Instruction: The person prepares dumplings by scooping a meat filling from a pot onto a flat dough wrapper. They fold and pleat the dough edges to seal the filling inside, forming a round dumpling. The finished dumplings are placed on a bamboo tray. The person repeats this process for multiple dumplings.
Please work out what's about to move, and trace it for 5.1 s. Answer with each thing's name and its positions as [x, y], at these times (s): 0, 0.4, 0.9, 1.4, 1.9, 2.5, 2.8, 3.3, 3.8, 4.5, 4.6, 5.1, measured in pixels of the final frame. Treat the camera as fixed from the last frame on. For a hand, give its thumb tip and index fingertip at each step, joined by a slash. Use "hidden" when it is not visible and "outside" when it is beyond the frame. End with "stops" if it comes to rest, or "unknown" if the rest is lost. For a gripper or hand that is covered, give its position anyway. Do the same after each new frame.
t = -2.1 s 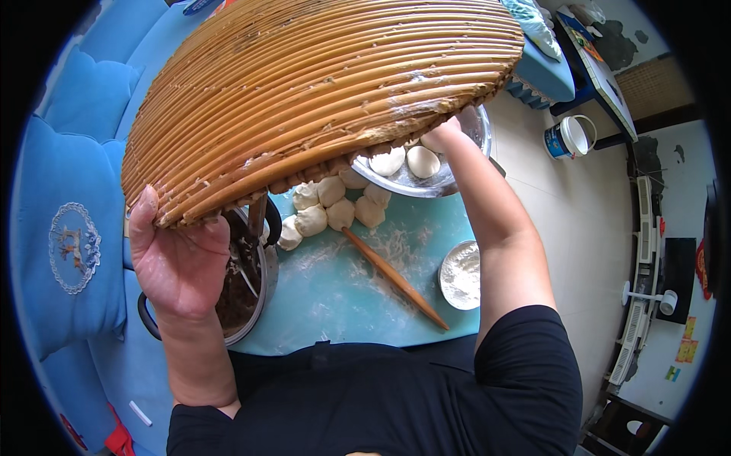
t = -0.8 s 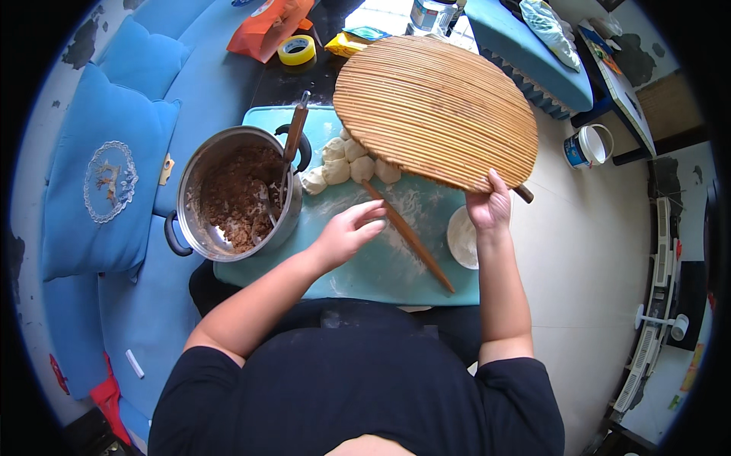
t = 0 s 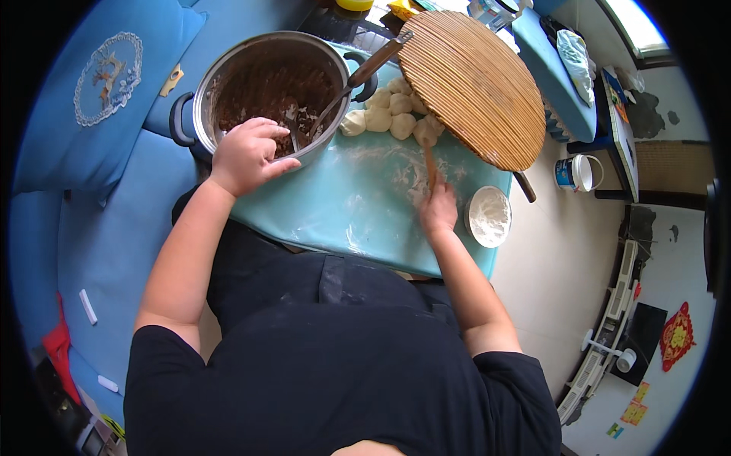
wooden rolling pin: [432, 177] [471, 210] stops
dough piece: [353, 122] [353, 122] [362, 179] [370, 189] [352, 199] [353, 197] [353, 198] [351, 197] [348, 200] [354, 199] stops
dough piece: [378, 119] [378, 119] [377, 157] [397, 176] [395, 202] [393, 231] stops
dough piece: hidden hidden [437, 122] [437, 122] [437, 122] [435, 128] [404, 192] [452, 200] [423, 208] stops
dough piece: [426, 133] [426, 133] [426, 133] [426, 133] [426, 133] [428, 138] [388, 185] [365, 156] [383, 187] stops
left hand: [293, 161]/[268, 157] [298, 146]/[278, 143] [299, 149]/[278, 140] [382, 200]/[377, 158] [351, 209]/[358, 190] [352, 218]/[361, 186] [352, 215]/[356, 178] [372, 171]/[376, 156] [350, 198]/[349, 171] [355, 209]/[351, 180] stops
right hand: [427, 197]/[438, 174] [376, 144]/[367, 122] [368, 184]/[361, 165] [421, 168]/[407, 148] [440, 181]/[440, 179] [424, 139]/[433, 142] [415, 192]/[414, 182] [455, 204]/[452, 184] [404, 159]/[410, 145] [404, 122]/[413, 106] [405, 123]/[414, 107] [390, 112]/[392, 94]

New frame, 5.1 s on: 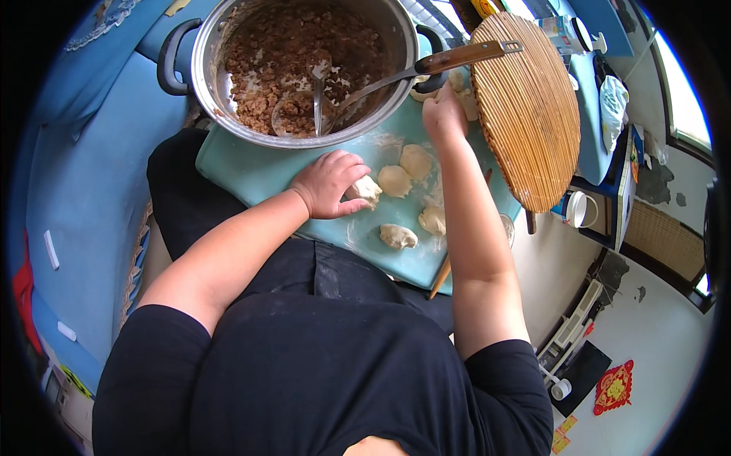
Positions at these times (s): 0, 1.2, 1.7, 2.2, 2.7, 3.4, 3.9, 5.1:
dough piece: [364, 190] hidden hidden [377, 157] [371, 177] [381, 176] [364, 195] [320, 178]
dough piece: [397, 236] [418, 212] [441, 189] [462, 169] stops
dough piece: [433, 220] [448, 205] [467, 188] [484, 172] stops
dough piece: [417, 161] [417, 161] [438, 151] [464, 144] stops
left hand: [360, 204]/[366, 168] [439, 123]/[440, 85] [410, 119]/[426, 91] [382, 165]/[382, 141] [401, 151]/[393, 147] [406, 150]/[399, 144] [382, 162]/[382, 158] [323, 142]/[334, 156]
right hand: [427, 100]/[435, 80] [400, 219]/[432, 199] [452, 168]/[463, 156] [409, 171]/[420, 152] [380, 194]/[383, 183] [383, 187]/[387, 178] [376, 199]/[386, 185] [468, 182]/[467, 174]

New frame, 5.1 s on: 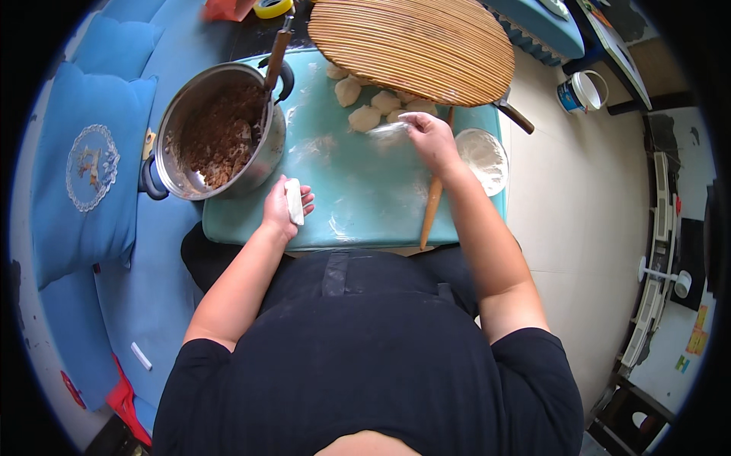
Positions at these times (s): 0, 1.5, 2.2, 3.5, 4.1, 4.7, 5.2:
dough piece: [295, 202] [335, 188] [334, 190] [332, 185] stops
left hand: [281, 175]/[297, 180] [329, 147]/[333, 147] [326, 165]/[328, 165] [330, 158]/[332, 153] [332, 157]/[332, 153] [330, 154]/[327, 154] [325, 156]/[323, 155]
right hand: [408, 127]/[405, 121] [341, 193]/[341, 183] [338, 195]/[338, 186] [346, 190]/[348, 179] [340, 190]/[342, 182] [331, 192]/[333, 187] [332, 191]/[336, 184]

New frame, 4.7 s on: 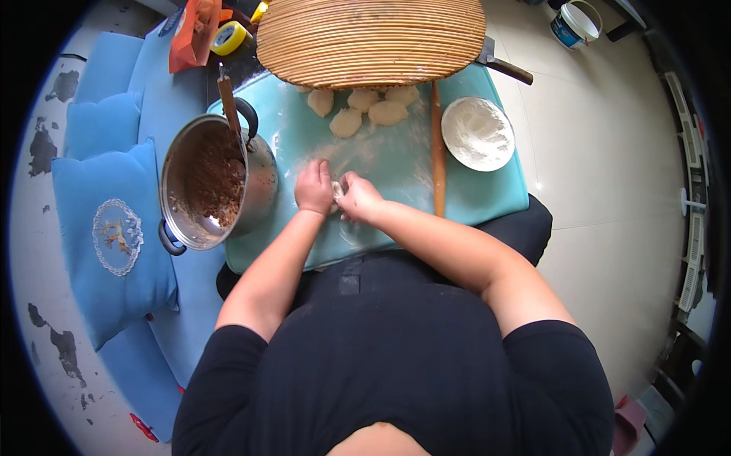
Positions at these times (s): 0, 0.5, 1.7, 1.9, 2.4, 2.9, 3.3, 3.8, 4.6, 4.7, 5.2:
dough piece: [337, 192] [334, 192] [345, 191] [340, 202] [338, 192] [491, 83] [455, 78] stops
dough piece: [387, 113] [387, 113] [387, 113] [387, 113] [387, 113] [387, 113] [387, 113] [365, 142] [354, 187] [355, 188] [342, 186]
left hand: [326, 164]/[325, 163] [322, 167]/[321, 165] [332, 167]/[331, 171] [336, 174]/[333, 169] [328, 158]/[326, 158] [330, 189]/[326, 181] [322, 202]/[293, 183] [339, 167]/[336, 154] [337, 157]/[344, 162] [345, 172]/[345, 171] [321, 156]/[337, 163]
right hand: [337, 201]/[339, 194] [338, 199]/[342, 190] [345, 201]/[345, 187] [348, 201]/[347, 186] [341, 193]/[347, 184] [501, 75]/[504, 74] [459, 87]/[466, 87] [372, 150]/[375, 132] [353, 193]/[361, 184] [353, 196]/[356, 188] [352, 196]/[352, 184]

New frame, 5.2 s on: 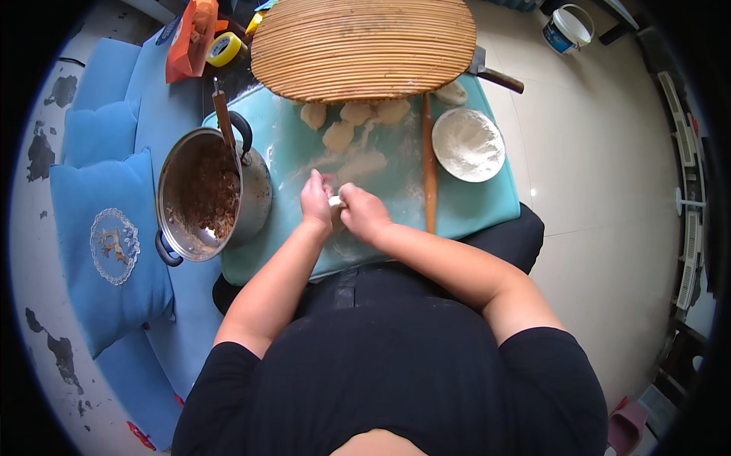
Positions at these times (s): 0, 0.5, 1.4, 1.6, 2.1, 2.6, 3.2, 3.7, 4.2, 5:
dough piece: [336, 202] [341, 223] [345, 217] [343, 208] [337, 203] [335, 221] [328, 214] [329, 218] [327, 220] [324, 230]
left hand: [314, 172]/[330, 179] [341, 179]/[339, 176] [336, 197]/[337, 191] [333, 181]/[333, 177] [325, 179]/[324, 175] [327, 188]/[325, 184] [317, 184]/[317, 179] [313, 186]/[312, 182] [308, 199]/[309, 199] [320, 203]/[318, 200]
right hand: [345, 211]/[345, 200] [346, 214]/[349, 203] [360, 209]/[361, 196] [344, 210]/[347, 202] [344, 209]/[348, 205] [346, 216]/[343, 202] [342, 216]/[343, 205] [341, 218]/[343, 205] [329, 226]/[327, 213] [337, 225]/[338, 209]

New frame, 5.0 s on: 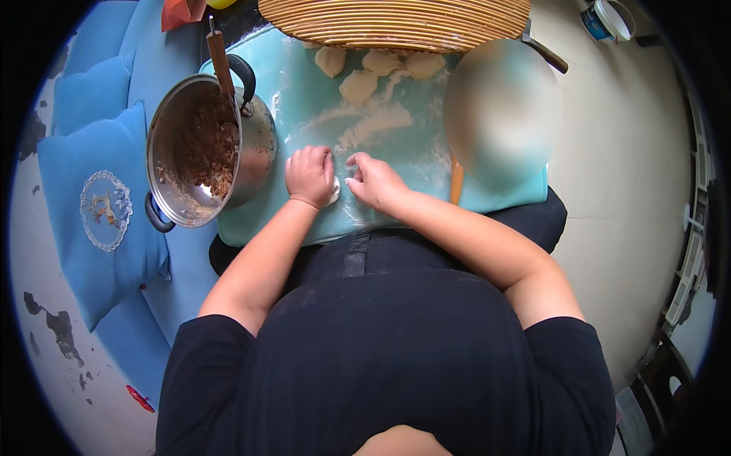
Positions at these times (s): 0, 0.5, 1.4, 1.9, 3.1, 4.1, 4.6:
dough piece: [333, 189] [341, 169] [461, 61] [461, 61] [461, 61] hidden hidden
dough piece: [359, 87] [359, 87] [327, 169] [349, 170] [358, 184] [343, 183] [346, 178]
left hand: [329, 157]/[328, 153] [332, 132]/[332, 132] [337, 171]/[326, 156] [349, 127]/[347, 126] [351, 158]/[347, 156] [331, 142]/[336, 143] [334, 140]/[338, 137]
right hand: [348, 183]/[350, 165] [335, 174]/[344, 161] [444, 89]/[449, 81] [386, 172]/[388, 167] [363, 176]/[358, 168] [355, 181]/[353, 171] [352, 177]/[354, 174]

